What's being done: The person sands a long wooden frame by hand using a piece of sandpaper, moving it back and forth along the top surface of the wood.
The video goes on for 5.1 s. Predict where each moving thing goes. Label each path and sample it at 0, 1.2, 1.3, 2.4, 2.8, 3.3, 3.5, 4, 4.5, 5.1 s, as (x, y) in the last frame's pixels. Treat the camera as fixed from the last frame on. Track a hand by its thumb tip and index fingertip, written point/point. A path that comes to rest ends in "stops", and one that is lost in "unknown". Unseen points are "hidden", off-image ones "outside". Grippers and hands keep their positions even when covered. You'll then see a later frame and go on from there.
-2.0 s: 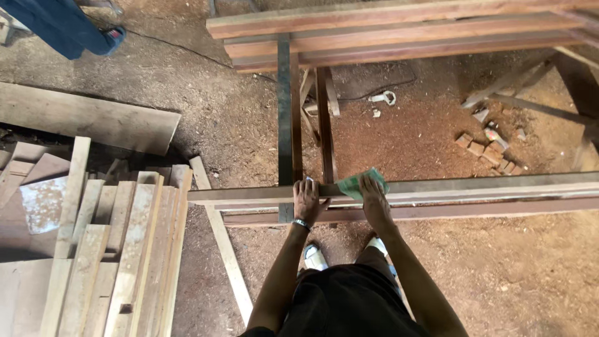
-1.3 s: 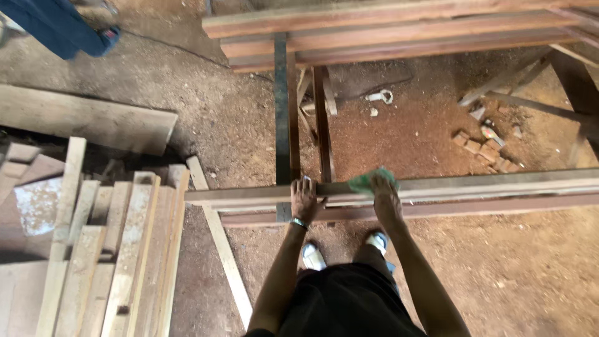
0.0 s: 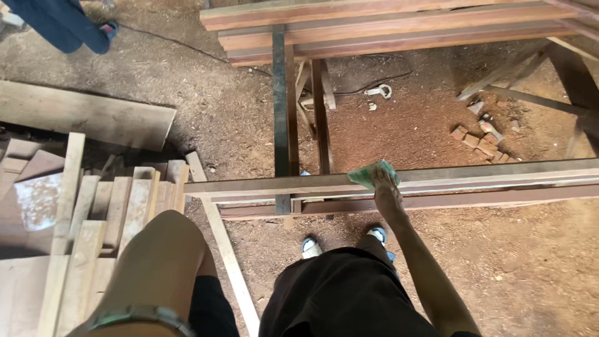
left hand: (208, 178)/(191, 179) (201, 244)/(192, 253) (202, 242)/(192, 250) (357, 184)/(349, 155) (346, 194)/(343, 166) (345, 194)/(342, 166) (344, 195)/(341, 164) (345, 192)/(340, 167) (344, 191)/(339, 168) (348, 186)/(340, 160)
right hand: (386, 182)/(376, 167) (374, 182)/(367, 164) (374, 180)/(368, 163) (378, 188)/(372, 171) (376, 184)/(371, 168) (378, 180)/(371, 165) (380, 187)/(373, 171) (383, 180)/(378, 163) (385, 188)/(380, 168) (363, 182)/(358, 163)

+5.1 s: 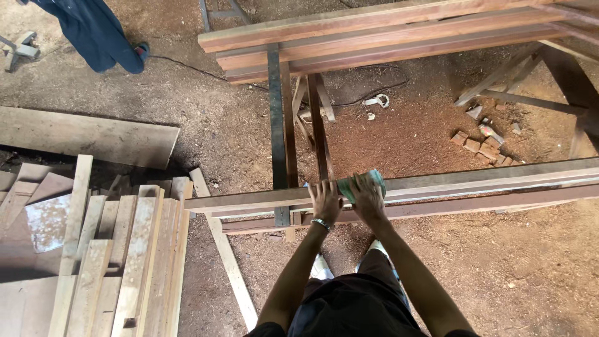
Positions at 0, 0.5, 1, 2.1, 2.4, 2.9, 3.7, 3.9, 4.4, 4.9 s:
green sandpaper: (362, 184) (374, 189) (388, 181) (394, 183) (398, 188) (401, 182) (412, 178) (412, 182) (416, 175) (419, 179)
left hand: (341, 202)/(333, 176) (345, 205)/(337, 180) (344, 202)/(337, 181) (369, 202)/(364, 178) (368, 202)/(365, 180) (369, 203)/(363, 178) (369, 201)/(363, 176) (371, 198)/(366, 176) (386, 198)/(384, 174) (390, 198)/(385, 178)
right hand: (357, 197)/(350, 179) (370, 193)/(358, 183) (384, 192)/(376, 175) (387, 191)/(384, 175) (393, 198)/(390, 180) (395, 189)/(394, 173) (409, 183)/(405, 169) (409, 193)/(408, 175) (412, 180)/(408, 167) (411, 187)/(412, 170)

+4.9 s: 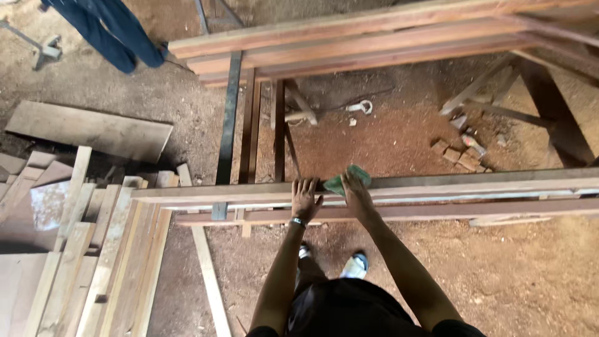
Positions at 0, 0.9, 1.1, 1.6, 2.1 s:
green sandpaper: (348, 180) (353, 184) (355, 183) (359, 180) (365, 181)
left hand: (321, 196)/(315, 177) (317, 200)/(311, 179) (315, 204)/(310, 181) (338, 202)/(332, 176) (343, 201)/(339, 172)
right hand: (341, 187)/(341, 171) (349, 191)/(347, 176) (354, 190)/(349, 176) (360, 187)/(355, 171) (361, 188)/(357, 173)

